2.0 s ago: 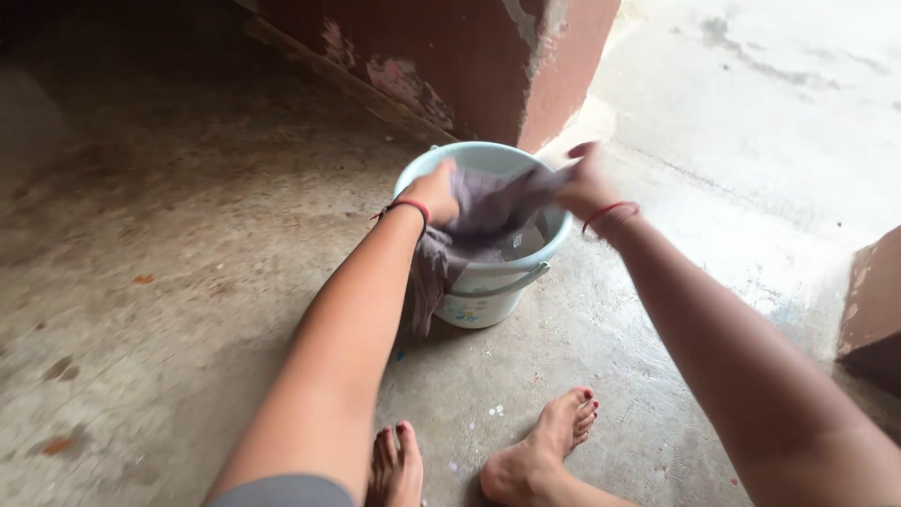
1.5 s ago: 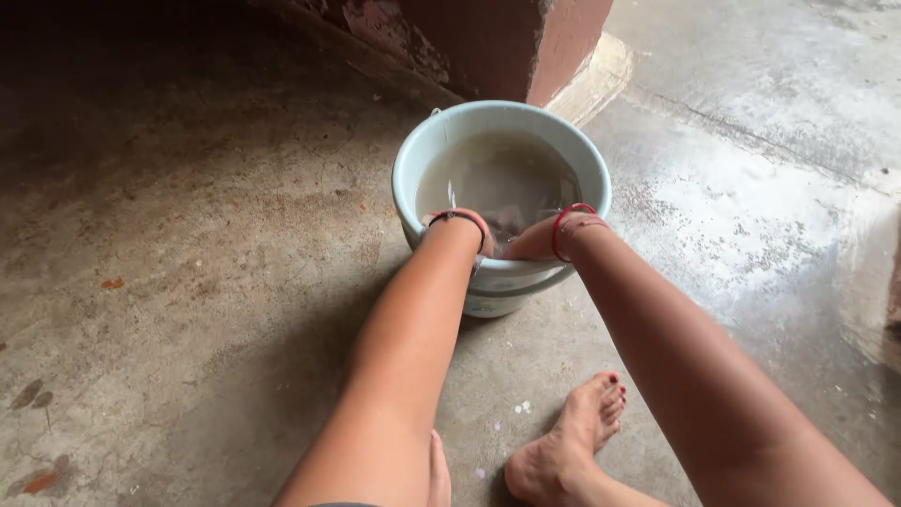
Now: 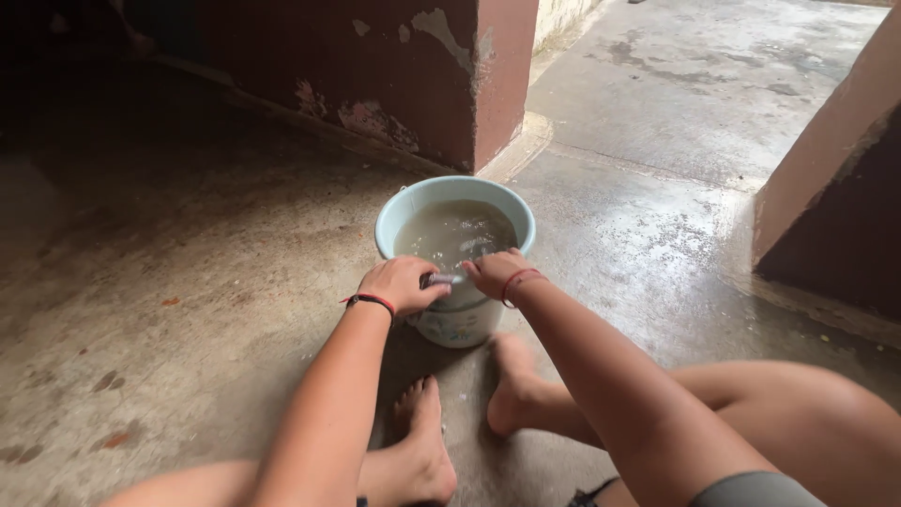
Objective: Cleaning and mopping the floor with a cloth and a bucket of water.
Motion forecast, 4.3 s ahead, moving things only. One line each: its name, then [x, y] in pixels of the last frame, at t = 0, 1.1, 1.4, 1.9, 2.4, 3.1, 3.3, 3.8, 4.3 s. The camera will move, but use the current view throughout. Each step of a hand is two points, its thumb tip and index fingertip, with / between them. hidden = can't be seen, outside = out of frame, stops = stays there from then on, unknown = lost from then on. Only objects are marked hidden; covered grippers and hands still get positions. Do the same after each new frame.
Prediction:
grey cloth: [453, 277] [447, 259] [465, 283] [456, 261] stops
left hand: [444, 292]/[430, 275] [435, 234]/[448, 223] [445, 265]/[442, 263] [440, 265]/[446, 253] [436, 244]/[437, 244] [434, 255]/[437, 250] [434, 245]/[439, 246] [435, 243]/[439, 242] [435, 252]/[441, 248]
right hand: [465, 266]/[481, 282] [452, 271]/[461, 260] [460, 267]/[468, 264] [462, 265]/[464, 266] [474, 263]/[478, 267] [468, 255]/[471, 256] [476, 260]/[478, 263] [471, 257]/[474, 257] [467, 258]/[466, 260]

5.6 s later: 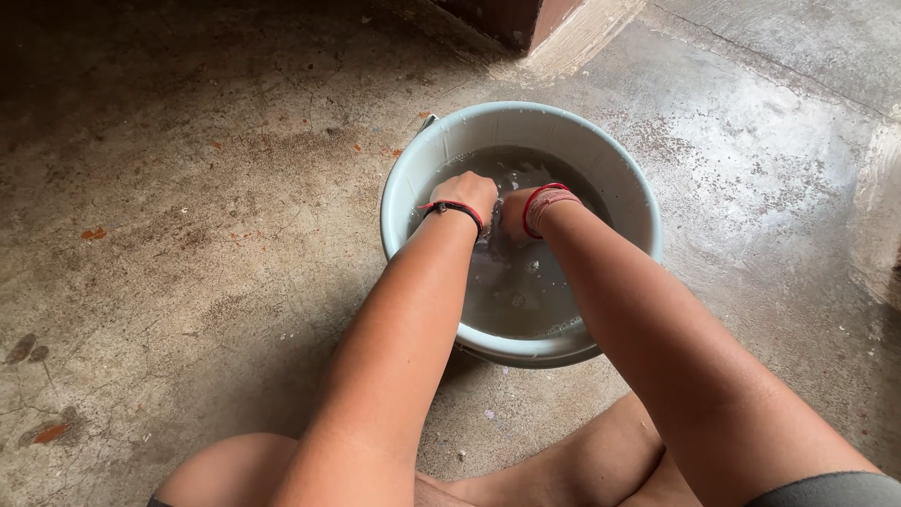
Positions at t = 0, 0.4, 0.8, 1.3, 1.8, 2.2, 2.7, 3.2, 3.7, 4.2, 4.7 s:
grey cloth: [494, 228] [494, 243] [499, 226] [508, 213] [493, 244] [517, 226] [511, 264] [538, 183] [500, 219] [528, 150] [523, 185]
left hand: [476, 215]/[480, 203] [488, 233]/[488, 220] [493, 186]/[508, 180] [491, 184]/[502, 173] [479, 228]/[477, 218] [490, 264]/[492, 209] [513, 294]/[501, 232] [548, 257]/[530, 199] [494, 215]/[474, 186] [509, 170]/[514, 102] [521, 260]/[473, 112]
right hand: [520, 237]/[521, 233] [517, 239]/[514, 227] [532, 242]/[540, 231] [539, 260]/[539, 175] [512, 253]/[513, 246] [547, 198]/[514, 196] [527, 278]/[525, 272] [634, 102]/[614, 104] [518, 271]/[522, 160] [522, 221]/[545, 107] [540, 217]/[549, 128]

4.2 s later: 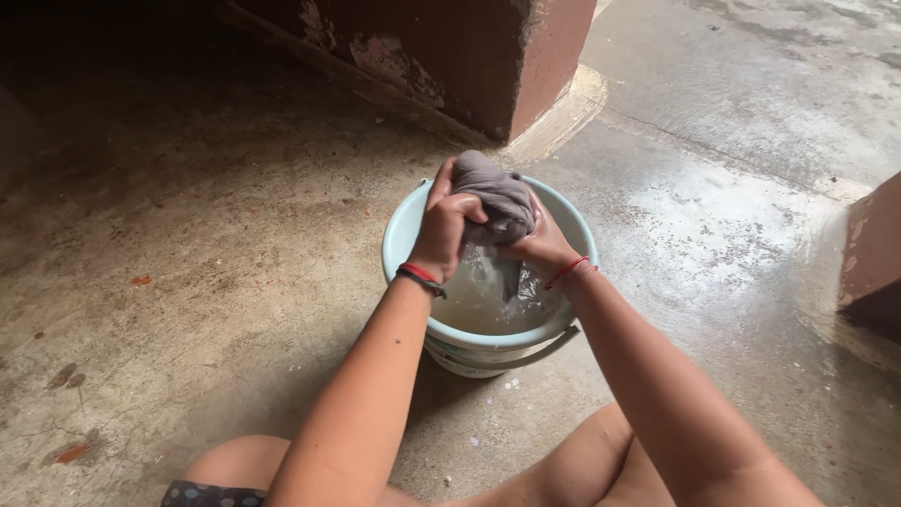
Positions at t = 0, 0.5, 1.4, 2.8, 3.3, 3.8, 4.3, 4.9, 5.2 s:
grey cloth: [493, 200] [493, 227] [484, 217] [489, 230] [477, 210] [472, 235] [480, 224] [490, 211] [494, 206]
left hand: [477, 211]/[480, 166] [494, 285]/[455, 177] [451, 179]/[466, 180] [504, 210]/[483, 192] [431, 123]/[515, 131] [516, 189]/[516, 179] [519, 173]/[518, 159] [496, 175]/[492, 160] [463, 157]/[451, 154]
right hand: [491, 252]/[506, 173] [506, 251]/[509, 186] [469, 223]/[464, 225] [462, 247]/[468, 258] [493, 231]/[479, 258] [455, 272]/[456, 256] [470, 223]/[480, 204] [467, 238]/[480, 224] [468, 218]/[480, 206]

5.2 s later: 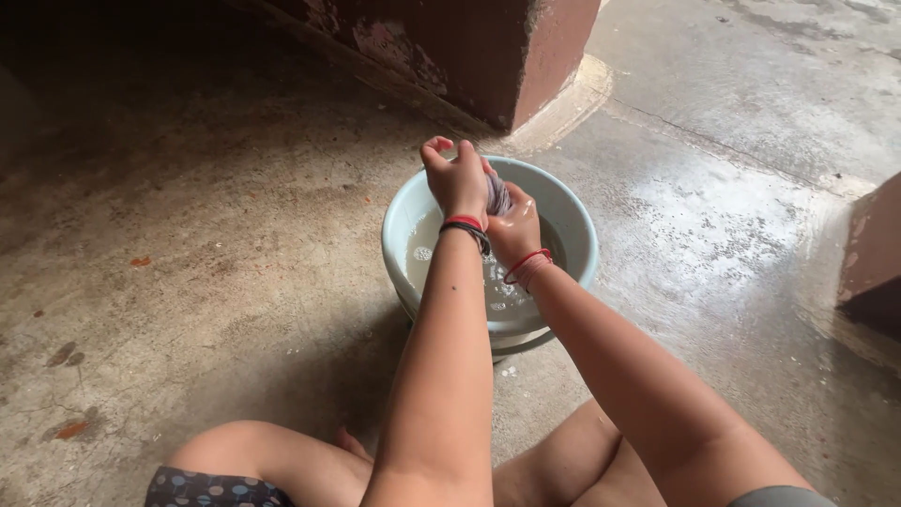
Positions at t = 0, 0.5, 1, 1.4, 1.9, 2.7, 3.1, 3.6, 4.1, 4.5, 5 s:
grey cloth: [496, 194] [527, 179] [516, 217] [529, 227] [578, 209] [673, 208] [701, 238] [654, 251] [576, 260] [392, 258] [200, 285]
light blue plastic bucket: [490, 258] [490, 258] [490, 258] [490, 258] [488, 254] [540, 219] [591, 181] [615, 162] [621, 171] stops
left hand: [466, 144]/[453, 141] [485, 120]/[481, 125] [479, 171]/[475, 182] [518, 195]/[509, 200] [422, 222]/[413, 209] [464, 204]/[474, 198] [534, 177]/[540, 155] [562, 151]/[567, 124] [590, 244]/[558, 214] [375, 289]/[366, 256] [172, 387]/[114, 329]
right hand: [469, 206]/[481, 194] [509, 202]/[511, 175] [540, 154]/[483, 175] [544, 179]/[524, 202] [599, 139]/[589, 176] [697, 196]/[686, 184] [716, 250]/[717, 228] [669, 255]/[668, 233] [604, 252]/[584, 229] [451, 207]/[449, 214] [291, 123]/[286, 128]

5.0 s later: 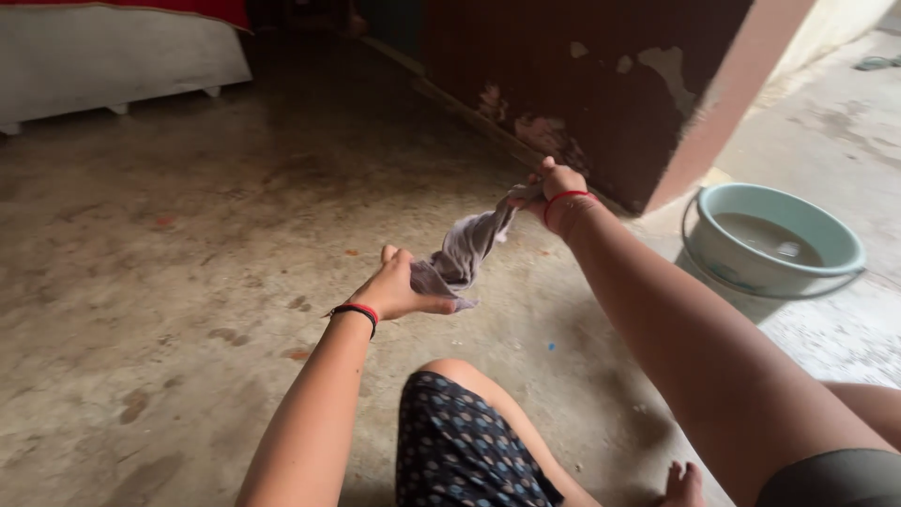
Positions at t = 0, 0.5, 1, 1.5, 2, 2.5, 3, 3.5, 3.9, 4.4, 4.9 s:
grey cloth: [465, 251] [440, 281] [434, 168] [433, 201] [432, 154] [466, 162] [463, 166] [496, 154] [449, 151] [463, 167] [425, 175]
left hand: [448, 307]/[411, 264] [458, 201]/[447, 203] [437, 127]/[414, 133] [448, 197]/[431, 188] [445, 155]/[435, 146] [475, 168]/[471, 153] [465, 173]/[466, 159] [512, 154]/[512, 154] [455, 150]/[446, 146] [475, 170]/[479, 162] [429, 179]/[428, 170]
right hand: [544, 163]/[541, 165] [461, 255]/[453, 217] [447, 147]/[452, 141] [461, 191]/[465, 177] [478, 182]/[485, 171] [484, 180]/[490, 167] stops

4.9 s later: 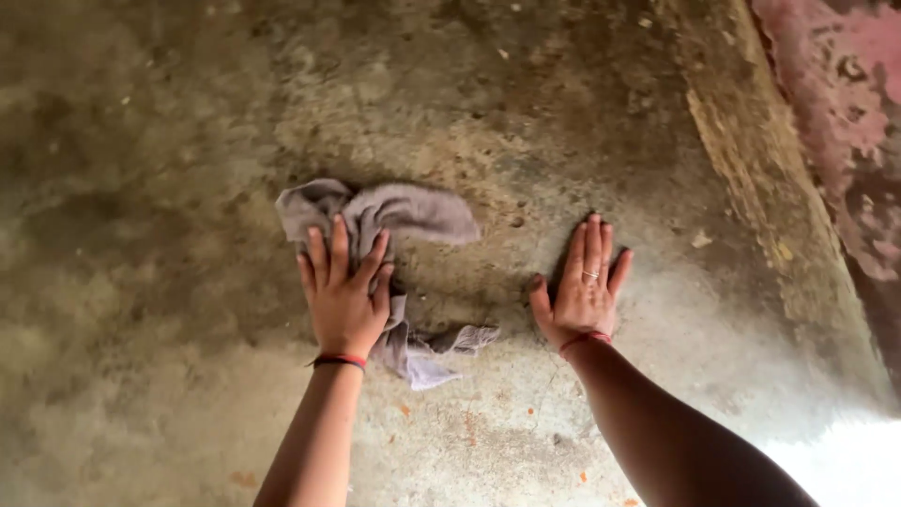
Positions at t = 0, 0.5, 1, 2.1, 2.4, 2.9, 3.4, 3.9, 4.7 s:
grey cloth: [373, 253] [380, 265] [372, 267] [368, 258] [377, 257] [520, 144] [360, 300] [525, 201] [547, 198]
left hand: [388, 267]/[385, 232] [423, 280]/[388, 237] [428, 284]/[378, 238] [418, 289]/[369, 271] [408, 290]/[377, 262] [532, 198]/[548, 160] [409, 360]/[376, 305] [566, 269]/[560, 216] [604, 229]/[571, 179]
right hand: [537, 277]/[586, 222] [539, 276]/[588, 222] [535, 275]/[584, 222] [534, 278]/[582, 223] [539, 278]/[586, 222] [546, 270]/[588, 218] [543, 270]/[582, 220] [553, 269]/[588, 220] [688, 371]/[743, 342]

